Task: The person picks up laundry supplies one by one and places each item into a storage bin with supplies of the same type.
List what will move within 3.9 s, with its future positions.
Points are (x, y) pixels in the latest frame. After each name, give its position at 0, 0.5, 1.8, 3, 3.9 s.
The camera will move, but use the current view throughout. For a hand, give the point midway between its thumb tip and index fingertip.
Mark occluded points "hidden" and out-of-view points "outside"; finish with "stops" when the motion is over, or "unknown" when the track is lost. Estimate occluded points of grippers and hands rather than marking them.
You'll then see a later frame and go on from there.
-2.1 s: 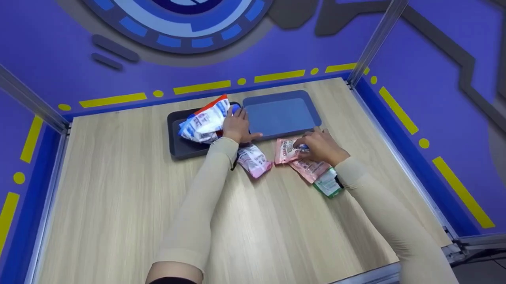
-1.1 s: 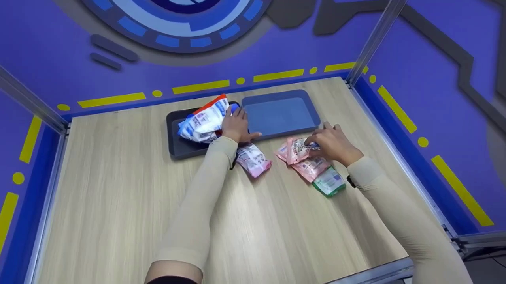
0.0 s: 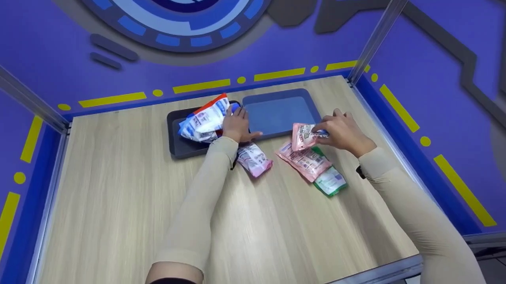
pink pouch with cartoon print: (308, 136) (307, 127) (295, 112) (286, 107) (283, 110)
right hand: (316, 141) (315, 133) (304, 117) (294, 112) (291, 114)

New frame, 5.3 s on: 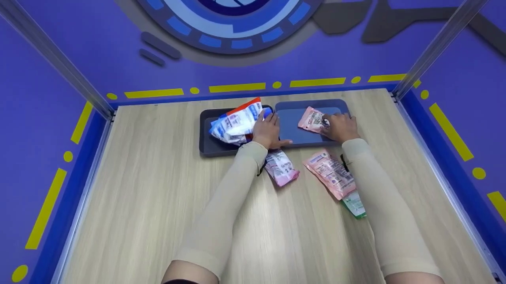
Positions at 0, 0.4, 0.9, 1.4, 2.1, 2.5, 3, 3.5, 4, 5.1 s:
right hand: (325, 128) (324, 129) (324, 130) (325, 131) (322, 137) (315, 146) (306, 156) (297, 164) (287, 170) (276, 175)

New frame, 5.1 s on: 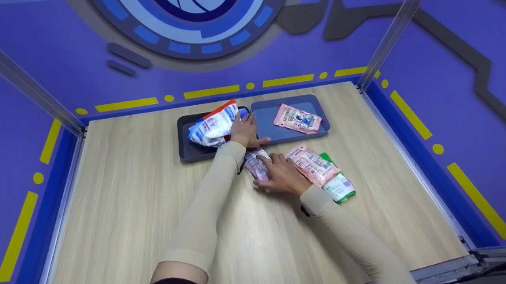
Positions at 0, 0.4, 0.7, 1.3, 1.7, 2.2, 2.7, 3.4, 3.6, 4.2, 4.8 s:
lilac and white pouch: (258, 165) (256, 165) (256, 164) (257, 164) (258, 164) (260, 164) (265, 163) (275, 164) (279, 163) (288, 163) (296, 161)
right hand: (258, 172) (257, 174) (257, 174) (260, 174) (262, 175) (267, 175) (273, 176) (284, 174) (288, 174) (297, 172) (303, 170)

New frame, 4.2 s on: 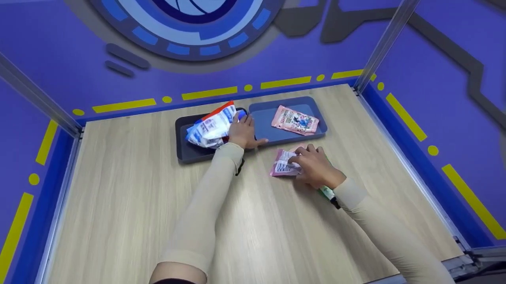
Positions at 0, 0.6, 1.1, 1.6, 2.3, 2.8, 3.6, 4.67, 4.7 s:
lilac and white pouch: (286, 164) (293, 162) (301, 155) (305, 148) (305, 138) (303, 130) (301, 123) (297, 117) (297, 117)
right hand: (295, 173) (301, 171) (306, 164) (310, 157) (312, 147) (311, 140) (308, 134) (302, 128) (301, 128)

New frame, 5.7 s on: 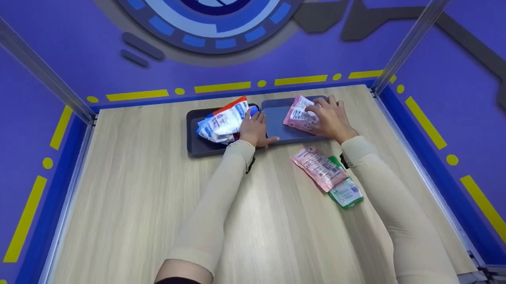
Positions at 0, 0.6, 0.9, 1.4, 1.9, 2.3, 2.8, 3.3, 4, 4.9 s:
lilac and white pouch: (304, 113) (299, 113) (296, 113) (293, 115) stops
right hand: (309, 121) (304, 121) (300, 120) (298, 122) (299, 122) stops

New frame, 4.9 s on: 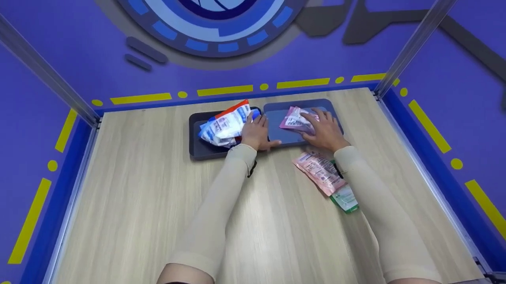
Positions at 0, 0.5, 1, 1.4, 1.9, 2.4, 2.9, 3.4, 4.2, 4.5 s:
right hand: (303, 127) (306, 130) (311, 138) (315, 149) (313, 160) (313, 172) (317, 176) (325, 179) stops

